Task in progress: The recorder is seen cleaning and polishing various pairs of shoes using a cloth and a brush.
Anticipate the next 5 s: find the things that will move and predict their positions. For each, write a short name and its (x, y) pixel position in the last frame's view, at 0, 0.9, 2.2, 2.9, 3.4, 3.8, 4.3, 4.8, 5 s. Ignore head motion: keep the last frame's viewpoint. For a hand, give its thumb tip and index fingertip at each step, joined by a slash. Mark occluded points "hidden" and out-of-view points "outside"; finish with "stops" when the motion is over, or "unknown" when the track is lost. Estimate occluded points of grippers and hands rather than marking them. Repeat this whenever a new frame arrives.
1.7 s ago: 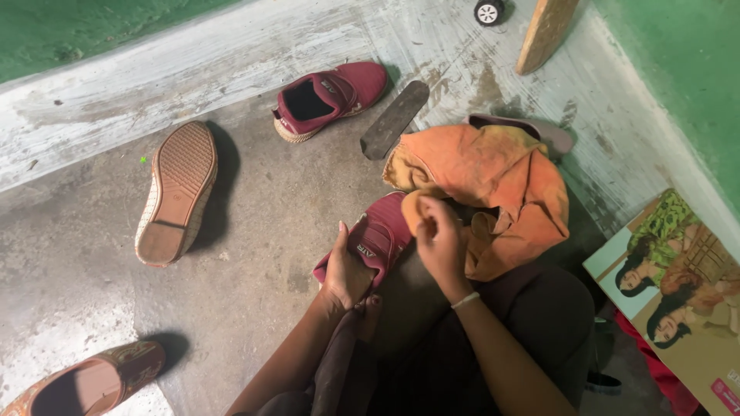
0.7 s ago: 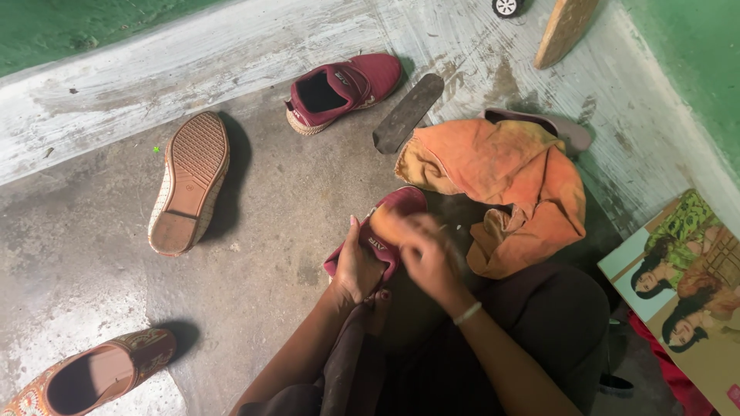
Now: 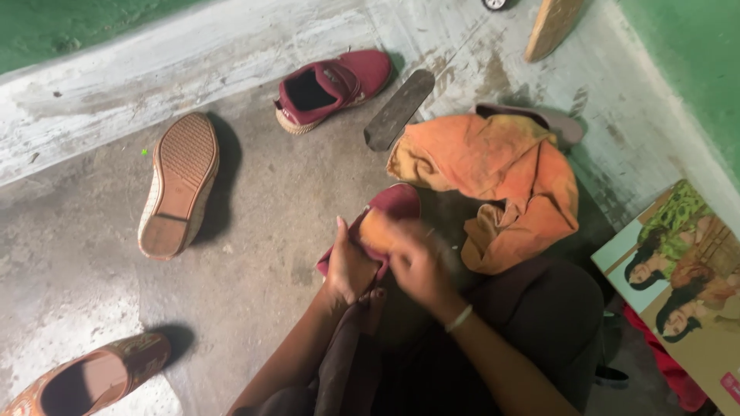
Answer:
small orange sponge: (377, 231) (375, 226) (399, 215) (421, 203) (381, 232) (410, 213) (395, 210) (374, 230) (386, 225)
right hand: (400, 250)/(390, 221) (393, 251)/(377, 240) (411, 240)/(393, 218) (420, 236)/(404, 207) (397, 255)/(377, 234) (415, 241)/(400, 221) (406, 242)/(392, 221) (391, 251)/(371, 237) (402, 241)/(395, 220)

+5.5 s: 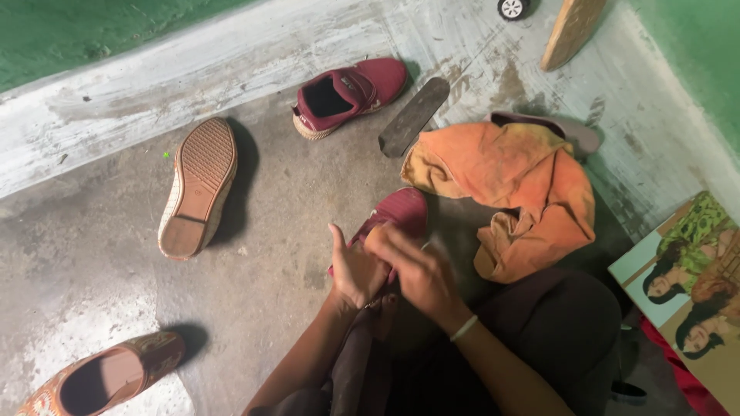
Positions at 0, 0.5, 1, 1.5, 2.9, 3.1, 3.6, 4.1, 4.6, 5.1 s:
maroon slip-on sneaker: (379, 237) (379, 236) (383, 237) (384, 242) (384, 249) (386, 245) (384, 250) (396, 256) (394, 255) (402, 259)
small orange sponge: (388, 236) (375, 246) (358, 239) (404, 254) (410, 225) (377, 268) (413, 225) (466, 233) (380, 253) (445, 238)
left hand: (326, 228)/(388, 227) (326, 226)/(394, 224) (331, 229)/(390, 219) (335, 229)/(394, 223) (341, 233)/(396, 226) (342, 234)/(396, 234) (348, 234)/(401, 232) (431, 284)/(418, 295) (439, 282)/(435, 270) (429, 310)/(430, 295)
right hand: (404, 254)/(383, 235) (398, 266)/(374, 250) (387, 269)/(356, 244) (408, 270)/(404, 242) (410, 235)/(416, 204) (393, 261)/(380, 242) (421, 231)/(423, 221) (469, 245)/(488, 220) (411, 262)/(409, 243) (449, 255)/(445, 223)

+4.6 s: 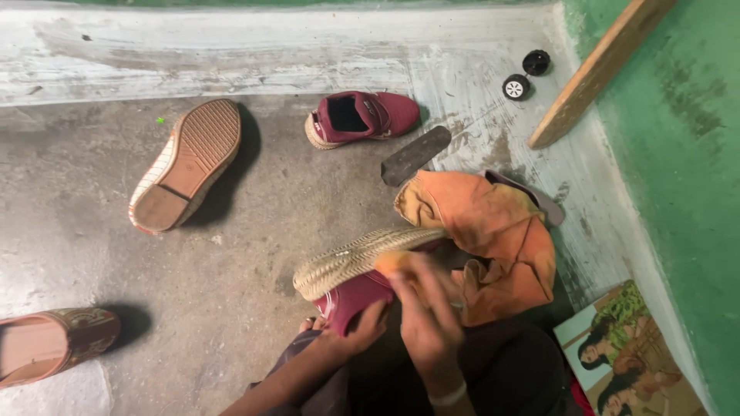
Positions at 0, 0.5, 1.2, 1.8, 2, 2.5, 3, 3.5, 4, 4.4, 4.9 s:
maroon slip-on sneaker: (362, 275) (368, 281) (369, 258) (354, 247) (350, 248) (359, 226) (345, 211) (222, 166) (167, 178) (305, 179) (341, 230)
small orange sponge: (393, 263) (446, 264) (396, 285) (406, 301) (410, 303) (422, 297) (420, 296) (421, 292) (416, 288) (416, 294) (410, 292)
left hand: (399, 310)/(397, 298) (382, 336)/(387, 321) (334, 242)/(374, 238) (346, 292)/(335, 269) (339, 292)/(334, 292) (321, 245)/(338, 237) (296, 235)/(311, 226) (274, 202)/(291, 194) (265, 179)/(284, 175) (265, 160)/(309, 158) (299, 209)/(331, 219)
right hand: (419, 278)/(424, 260) (445, 280)/(449, 251) (410, 298)/(415, 264) (416, 306)/(416, 285) (418, 306)/(417, 287) (433, 299)/(428, 283) (432, 299)/(428, 284) (434, 296)/(428, 281) (431, 294)/(424, 279) (429, 296)/(423, 282) (424, 296)/(418, 284)

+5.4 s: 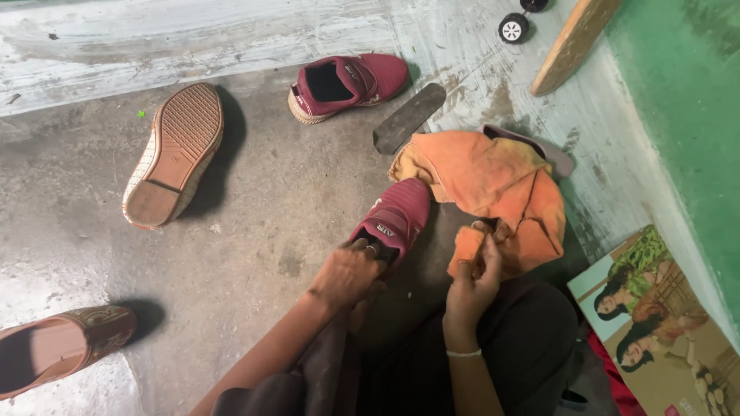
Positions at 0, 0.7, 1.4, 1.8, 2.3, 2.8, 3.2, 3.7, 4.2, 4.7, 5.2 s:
maroon slip-on sneaker: (387, 229) (367, 239) (345, 245) (344, 245) (344, 245) (343, 248) (343, 247) (346, 245) (346, 245) (322, 208) (318, 208)
small orange sponge: (466, 251) (440, 207) (403, 225) (397, 226) (405, 241) (398, 235) (395, 234) (381, 272) (413, 238) (427, 229) (443, 219)
dark gray insole: (409, 118) (409, 118) (409, 118) (409, 118) (409, 118) (409, 118) (409, 118) (409, 118) (401, 117) (393, 116) (439, 129)
left hand: (386, 291)/(377, 271) (344, 267)/(340, 270) (364, 255)/(333, 256) (362, 254)/(333, 253) (360, 251)/(332, 250) (360, 255)/(333, 251) (360, 257)/(333, 252) (360, 257)/(333, 251) (362, 251)/(335, 250) (342, 281)/(327, 257) (342, 279)/(337, 249)
right hand: (465, 256)/(486, 232) (450, 213)/(449, 180) (412, 234)/(405, 215) (416, 235)/(404, 215) (416, 245)/(404, 227) (407, 244)/(403, 226) (403, 246)/(401, 228) (394, 261)/(390, 243) (421, 248)/(422, 233) (372, 162)/(383, 142) (490, 162)/(486, 166)

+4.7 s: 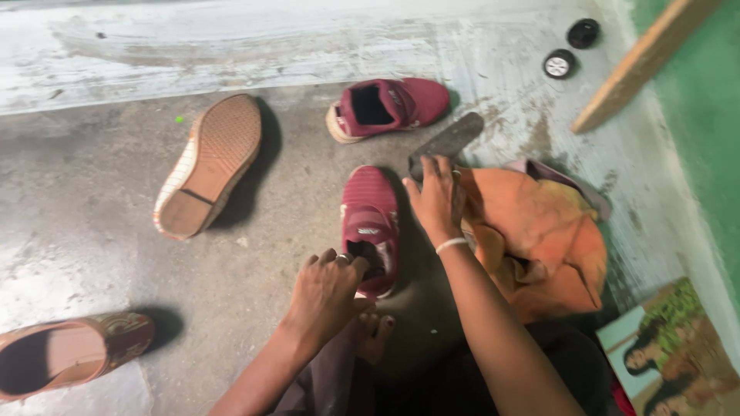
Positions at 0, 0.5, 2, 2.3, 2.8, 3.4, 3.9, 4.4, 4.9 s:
maroon slip-on sneaker: (369, 231) (364, 231) (368, 238) (368, 238) (368, 238) (368, 238) (366, 239) (373, 257) (396, 252)
small orange sponge: (465, 259) (484, 251) (484, 251) (484, 251) (484, 251) (484, 251) (484, 251) (490, 244) (495, 238)
dark gray insole: (446, 143) (497, 162) (367, 313) (373, 303) (440, 286) (379, 272) (364, 252) hidden hidden
left hand: (371, 300)/(358, 274) (371, 298)/(368, 267) (339, 244)/(386, 236) (339, 247)/(376, 230) (311, 238)/(312, 234) (330, 255)/(324, 248) (346, 262)/(331, 256) (347, 262)/(335, 251) (381, 294)/(381, 274)
right hand: (408, 181)/(422, 162) (532, 195)/(528, 198) (380, 393)/(392, 357) (408, 363)/(400, 361) (493, 325)/(497, 318) (392, 291)/(387, 289) (373, 258)/(369, 251) (457, 247)/(453, 232) (478, 245)/(498, 224)

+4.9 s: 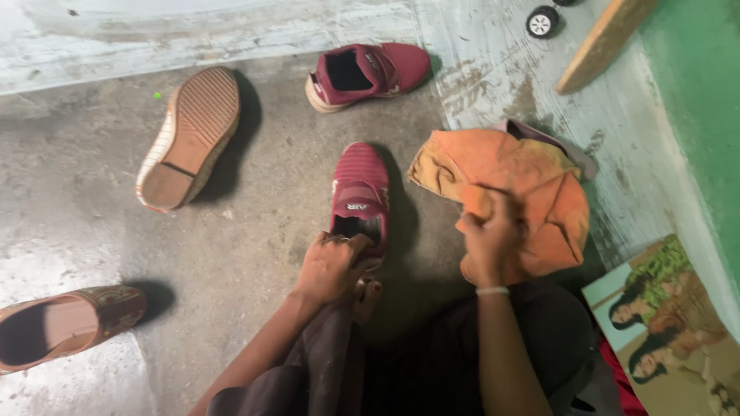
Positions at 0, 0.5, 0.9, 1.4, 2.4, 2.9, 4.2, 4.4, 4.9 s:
maroon slip-on sneaker: (360, 208) (354, 202) (350, 205) (353, 205) (380, 205) (382, 204) (415, 210) (422, 211) (446, 207)
small orange sponge: (476, 202) (388, 234) (385, 261) (379, 256) (393, 263) (399, 265) (446, 221) (436, 227) (478, 218)
left hand: (365, 264)/(365, 244) (360, 225)/(364, 242) (365, 222)/(361, 232) (375, 220)/(366, 232) (400, 239)/(407, 213) (403, 233)/(397, 234) (380, 269)/(395, 256) (383, 271)/(392, 256) (400, 226)/(391, 217)
right hand: (462, 213)/(481, 190) (393, 237)/(407, 223) (389, 274)/(393, 259) (386, 274)/(385, 257) (396, 271)/(391, 274) (411, 255)/(408, 255) (437, 233)/(447, 215) (429, 235)/(439, 214) (466, 227)/(475, 222)

